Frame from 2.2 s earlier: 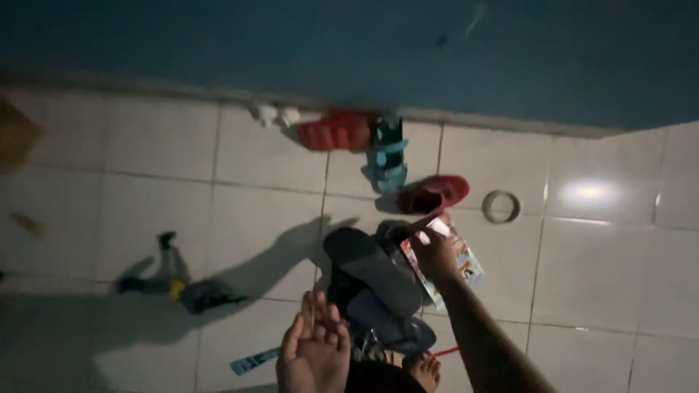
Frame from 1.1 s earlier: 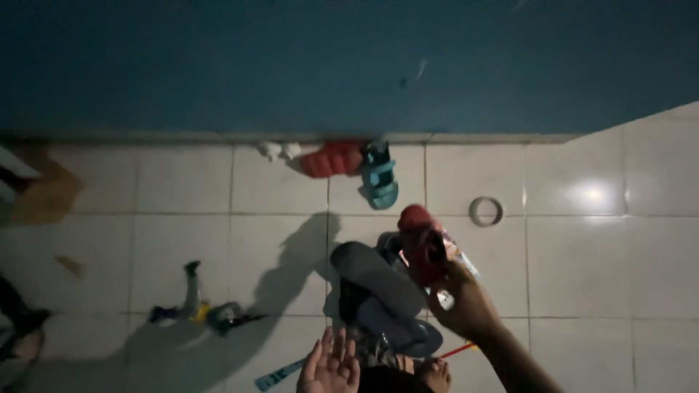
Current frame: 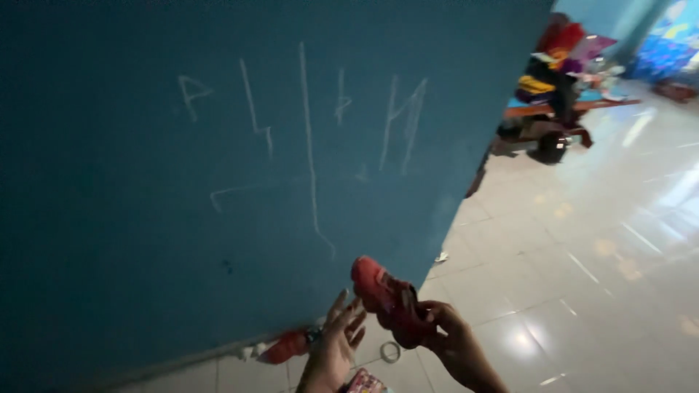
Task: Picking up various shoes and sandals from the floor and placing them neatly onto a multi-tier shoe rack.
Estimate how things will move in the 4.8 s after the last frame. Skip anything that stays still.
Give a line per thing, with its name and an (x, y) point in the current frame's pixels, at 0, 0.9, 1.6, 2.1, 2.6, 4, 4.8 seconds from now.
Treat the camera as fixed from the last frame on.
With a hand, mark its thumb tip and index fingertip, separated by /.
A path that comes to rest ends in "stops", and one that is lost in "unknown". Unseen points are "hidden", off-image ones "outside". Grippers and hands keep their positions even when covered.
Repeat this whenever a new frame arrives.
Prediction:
red child's sneaker: (389, 302) (519, 350) (645, 385) outside outside outside outside
left hand: (346, 304)/(343, 295) (493, 339)/(482, 316) (611, 371)/(584, 343) outside outside outside outside
right hand: (418, 334)/(425, 322) outside/(564, 383) outside outside outside outside outside

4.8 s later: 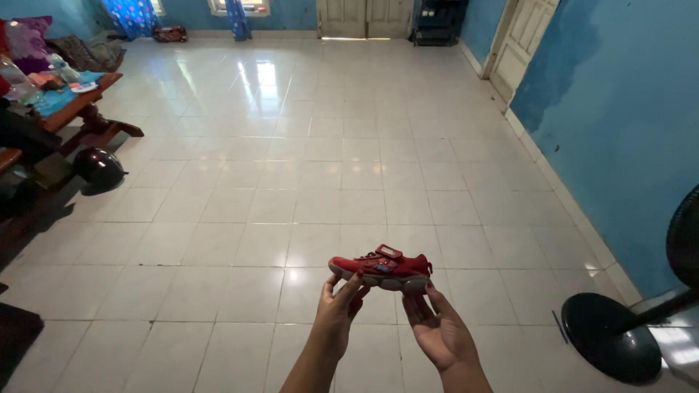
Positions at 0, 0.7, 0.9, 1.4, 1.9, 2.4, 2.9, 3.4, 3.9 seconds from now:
red child's sneaker: (381, 270) (397, 220) (395, 191) (379, 148) (393, 135) (438, 101) (440, 88) (413, 68) (401, 51)
left hand: (356, 278)/(344, 270) (377, 222)/(365, 225) (377, 190)/(365, 198) (361, 147)/(353, 159) (377, 133)/(368, 144) (423, 99)/(412, 108) (422, 85)/(418, 95) (396, 62)/(396, 72) (384, 46)/(384, 57)
right hand: (431, 288)/(421, 284) (439, 235)/(431, 234) (433, 204)/(426, 205) (413, 156)/(408, 160) (425, 143)/(420, 146) (468, 109)/(461, 113) (469, 95)/(462, 100) (438, 75)/(433, 81) (424, 57)/(420, 62)

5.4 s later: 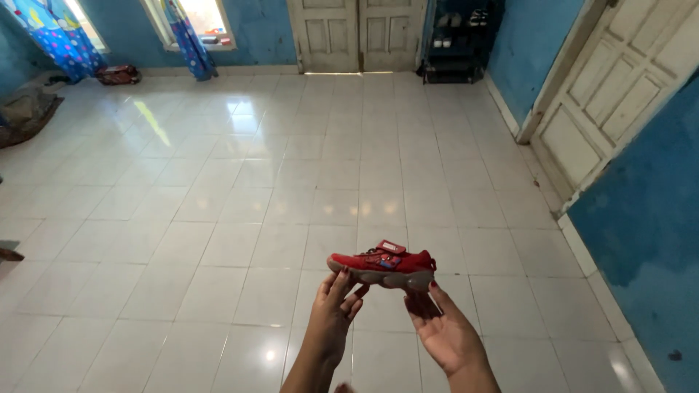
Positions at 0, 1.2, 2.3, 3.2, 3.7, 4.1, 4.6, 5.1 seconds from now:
red child's sneaker: (382, 266) (404, 132) (450, 75) (454, 30) (475, 11) (483, 6) outside outside
left hand: (341, 273)/(345, 268) (374, 130)/(377, 139) (432, 69)/(428, 79) (437, 22)/(439, 31) (460, 4)/(461, 14) outside/(470, 10) outside outside
right hand: (435, 287)/(423, 284) (439, 143)/(433, 145) (479, 82)/(471, 86) (480, 37)/(473, 42) (499, 20)/(493, 23) (506, 12)/(501, 15) outside/(489, 2) outside

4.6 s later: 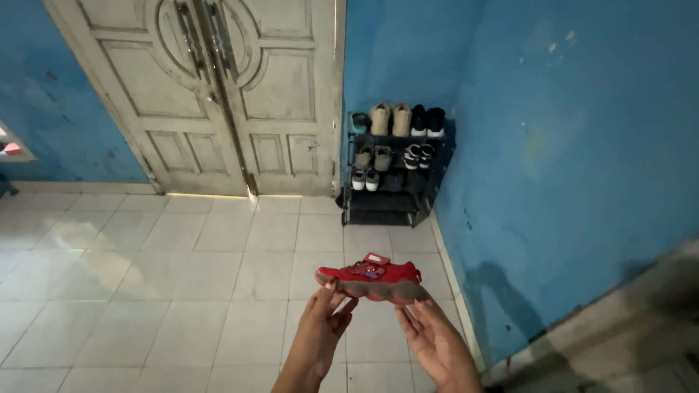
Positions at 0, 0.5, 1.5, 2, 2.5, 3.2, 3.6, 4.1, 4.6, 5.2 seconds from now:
red child's sneaker: (370, 279) (375, 235) (400, 180) (384, 167) (381, 152) (396, 133) (404, 148) (390, 138) (367, 143) (384, 148)
left hand: (327, 284)/(337, 283) (338, 226)/(347, 230) (376, 177)/(385, 184) (364, 168)/(380, 167) (362, 156)/(376, 159) (361, 148)/(365, 146) (361, 140)/(364, 138) (356, 149)/(356, 148) (370, 159)/(372, 163) (386, 164)/(389, 169)
right hand: (424, 303)/(414, 293) (416, 256)/(414, 243) (421, 188)/(418, 174) (402, 176)/(398, 167) (393, 154)/(392, 149) (401, 146)/(403, 141) (406, 160)/(407, 154) (399, 150)/(397, 143) (386, 152)/(379, 145) (402, 157)/(396, 152)

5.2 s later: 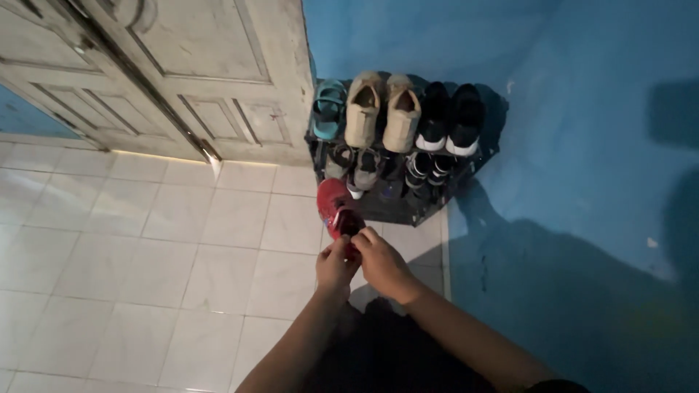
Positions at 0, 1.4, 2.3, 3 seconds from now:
red child's sneaker: (340, 213) (367, 202) (357, 206) (348, 208)
left hand: (343, 237)/(349, 241) (363, 229)/(359, 234) (357, 230)/(355, 235) (348, 231)/(349, 235)
right hand: (362, 254)/(352, 244) (373, 253)/(371, 230) (367, 253)/(365, 233) (362, 253)/(360, 234)

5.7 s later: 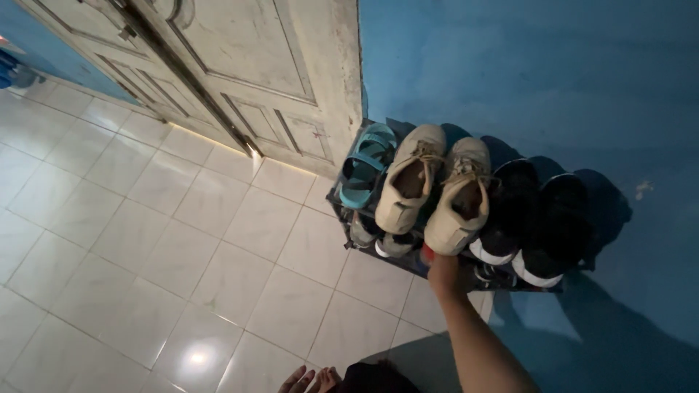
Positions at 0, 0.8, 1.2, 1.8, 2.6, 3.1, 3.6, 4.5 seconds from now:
right hand: (433, 261)/(436, 245) (423, 295)/(421, 285) (419, 305)/(416, 298) (356, 273)/(348, 275) (176, 368)/(174, 367) outside outside outside

